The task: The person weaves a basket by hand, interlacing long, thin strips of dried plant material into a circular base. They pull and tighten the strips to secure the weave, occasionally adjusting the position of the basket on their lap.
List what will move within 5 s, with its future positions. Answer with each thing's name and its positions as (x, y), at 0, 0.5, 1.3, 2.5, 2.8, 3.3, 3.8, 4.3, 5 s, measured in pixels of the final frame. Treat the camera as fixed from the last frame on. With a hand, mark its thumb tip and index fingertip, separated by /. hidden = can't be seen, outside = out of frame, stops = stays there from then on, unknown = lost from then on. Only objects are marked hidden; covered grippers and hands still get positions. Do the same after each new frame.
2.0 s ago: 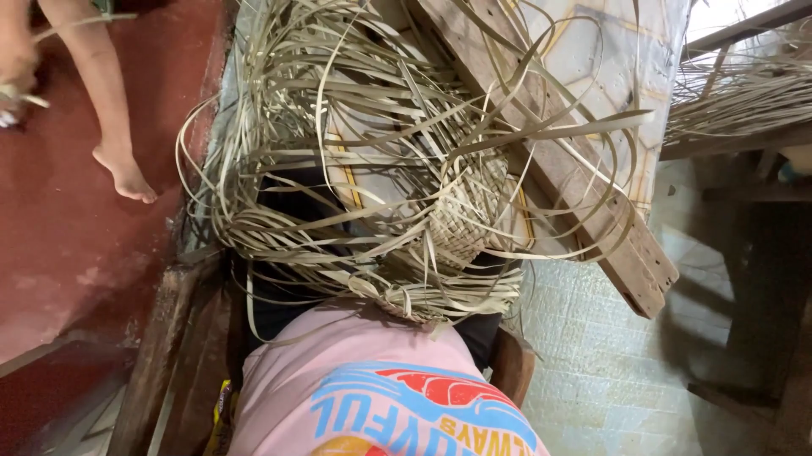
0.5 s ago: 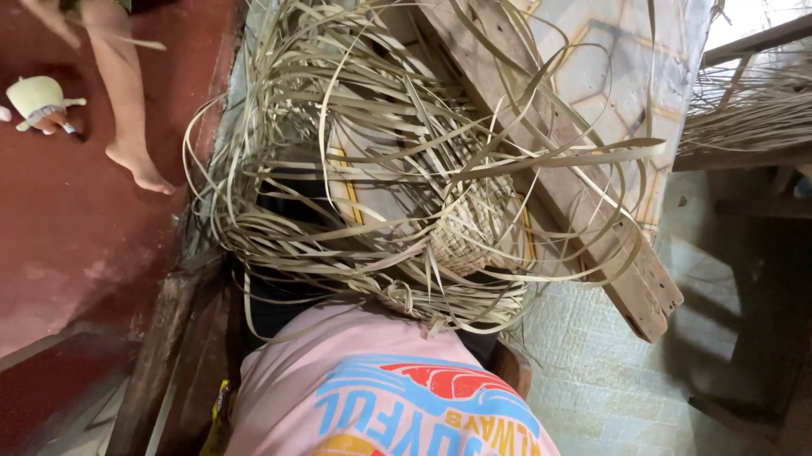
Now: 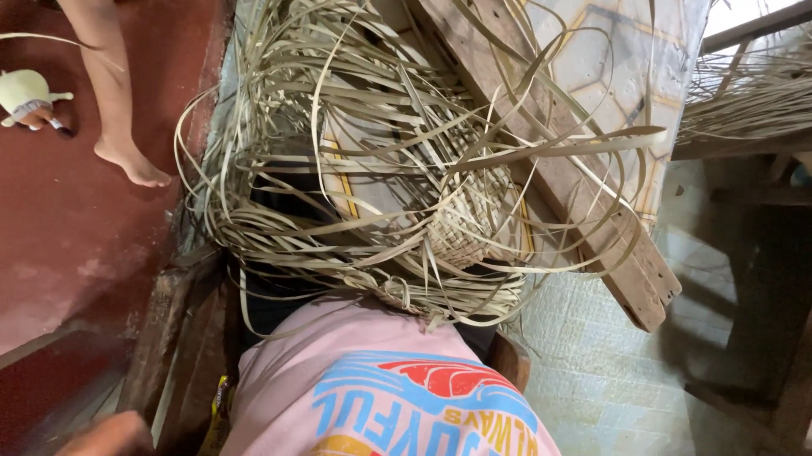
left hand: (70, 418)/(83, 405) (416, 261)/(461, 253) (432, 109)/(425, 51) (467, 176)/(470, 179) (467, 181)/(470, 175) (467, 179)/(469, 180) (460, 178)/(466, 178) (473, 167)/(472, 186) (476, 195)/(473, 208)

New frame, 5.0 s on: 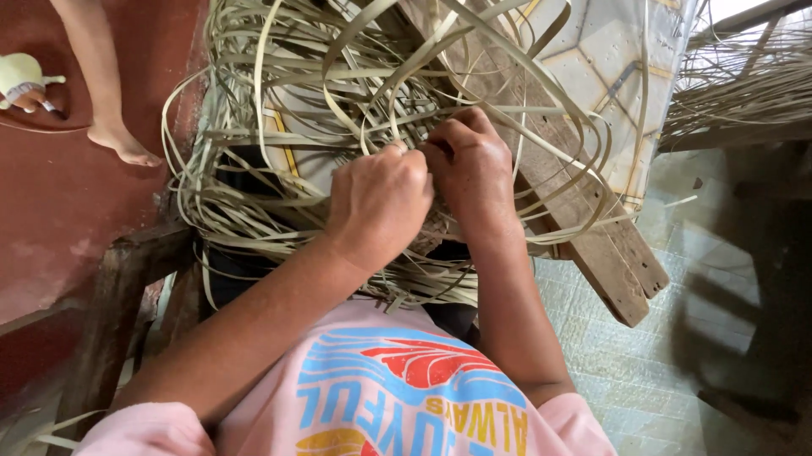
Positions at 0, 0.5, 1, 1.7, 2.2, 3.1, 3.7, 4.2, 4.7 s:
partly woven basket with long loose strips: (431, 196) (419, 195) (410, 194) (411, 197) (423, 204) (422, 205) (410, 201) stops
left hand: (412, 169)/(413, 184) (376, 191)/(373, 206) (365, 181)/(359, 200) (385, 169)/(377, 179) (400, 157)/(405, 165) (412, 168)/(400, 179) (355, 190)/(355, 208) (352, 192)/(366, 183) (381, 188)/(372, 190)
right hand: (425, 146)/(431, 139) (419, 152)/(426, 143) (409, 159)/(420, 146) (429, 150)/(426, 140) (420, 158)/(410, 148) (414, 151)/(411, 145) (423, 146)/(405, 136) (409, 157)/(404, 145) (404, 161)/(405, 145)

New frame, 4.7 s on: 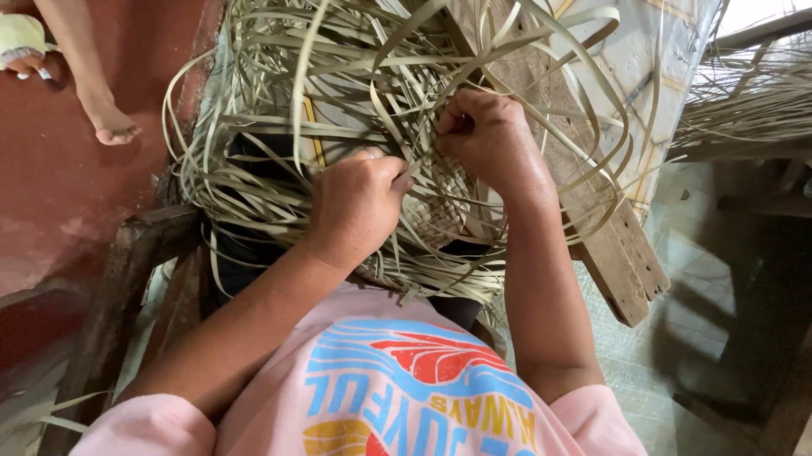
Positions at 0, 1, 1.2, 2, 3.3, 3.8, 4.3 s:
left hand: (413, 179)/(403, 181) (395, 176)/(403, 183) (397, 176)/(405, 183) (398, 182)/(400, 183) (370, 166)/(384, 177) (408, 184)/(397, 184) (413, 182)/(404, 186)
right hand: (435, 154)/(437, 139) (428, 151)/(421, 144) (411, 166)/(407, 150) (394, 164)/(402, 159) (404, 164)/(410, 150) (403, 164)/(410, 151) (402, 163)/(413, 158)

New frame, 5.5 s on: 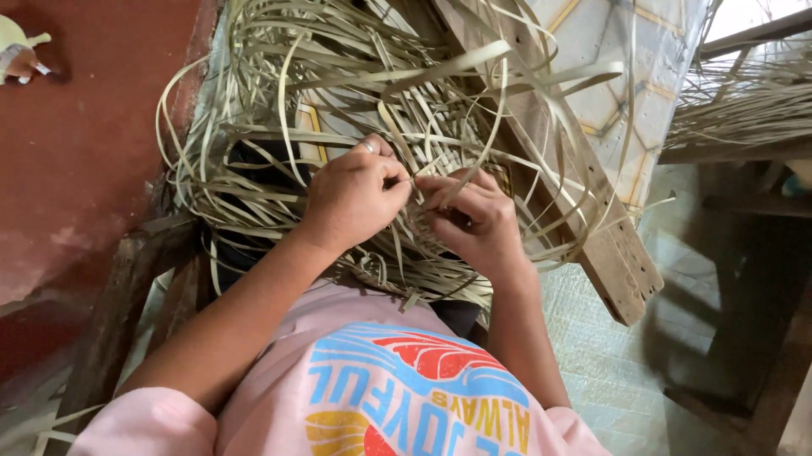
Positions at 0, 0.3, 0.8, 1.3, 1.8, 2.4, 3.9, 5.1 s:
left hand: (406, 183)/(402, 191) (407, 183)/(406, 193) (410, 184)/(404, 191) (411, 184)/(406, 189) (408, 185)/(405, 185) (415, 185)/(412, 190) (414, 179)/(413, 184) (423, 186)/(426, 181)
right hand: (423, 213)/(429, 210) (416, 213)/(426, 210) (460, 169)/(457, 155) (449, 161)/(447, 162) (443, 157)/(442, 141) (430, 200)/(433, 198) (409, 150)/(408, 141) (444, 172)/(443, 174)

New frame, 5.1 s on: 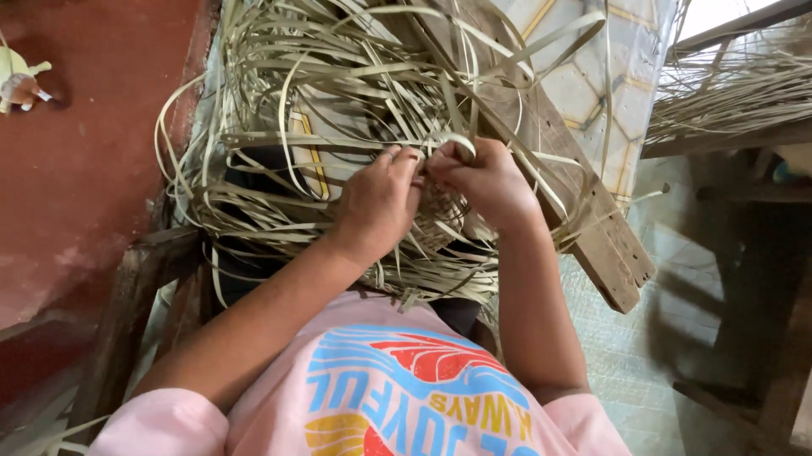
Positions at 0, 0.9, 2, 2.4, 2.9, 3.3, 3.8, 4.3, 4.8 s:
left hand: (413, 182)/(415, 178) (423, 180)/(407, 180) (432, 160)/(422, 181) (432, 166)/(428, 174) (428, 170)/(411, 182) (437, 169)/(419, 164) (440, 163)/(434, 166) (430, 167)/(416, 178) (435, 161)/(430, 175)
right hand: (431, 168)/(431, 170) (424, 140)/(424, 131) (453, 172)/(453, 153) (511, 119)/(544, 92) (428, 149)/(432, 145) (417, 133)/(423, 129) (448, 147)/(448, 146) (445, 173)/(450, 166) (462, 157)/(470, 143)

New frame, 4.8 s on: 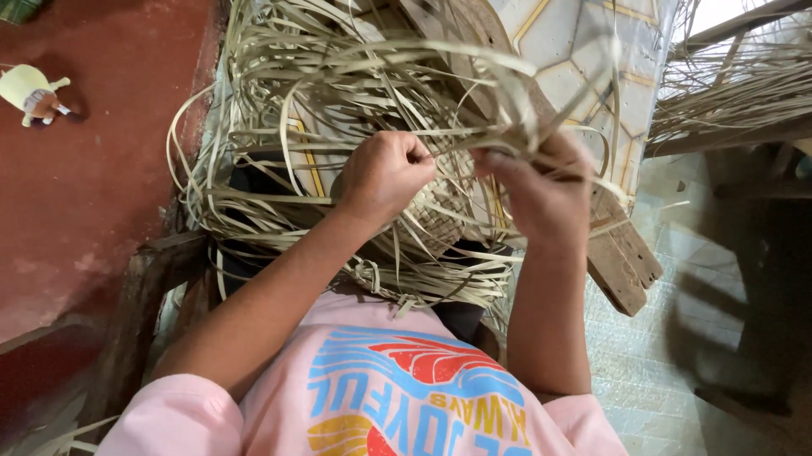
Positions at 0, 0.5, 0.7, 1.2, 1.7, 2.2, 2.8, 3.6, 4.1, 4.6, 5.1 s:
partly woven basket with long loose strips: (436, 203) (435, 207) (434, 208) (438, 205) (436, 202) (435, 204) (439, 205) (437, 200) (435, 196) (432, 198) (423, 188)
left hand: (428, 164)/(424, 177) (425, 159)/(418, 173) (427, 158)/(416, 172) (433, 156)/(425, 170) (434, 158)/(434, 168) (430, 157)/(431, 168) (431, 158)/(427, 170) (425, 182)/(409, 186) (421, 175)/(405, 185) (426, 164)/(420, 155) (420, 164)/(410, 181)
right hand: (451, 159)/(460, 145) (453, 180)/(474, 181) (452, 183)/(479, 194) (456, 173)/(467, 180) (453, 176)/(477, 188) (448, 174)/(447, 182) (453, 168)/(458, 176) (448, 149)/(444, 135) (443, 139)/(441, 127) (469, 296)/(458, 262) (594, 125)/(586, 85)

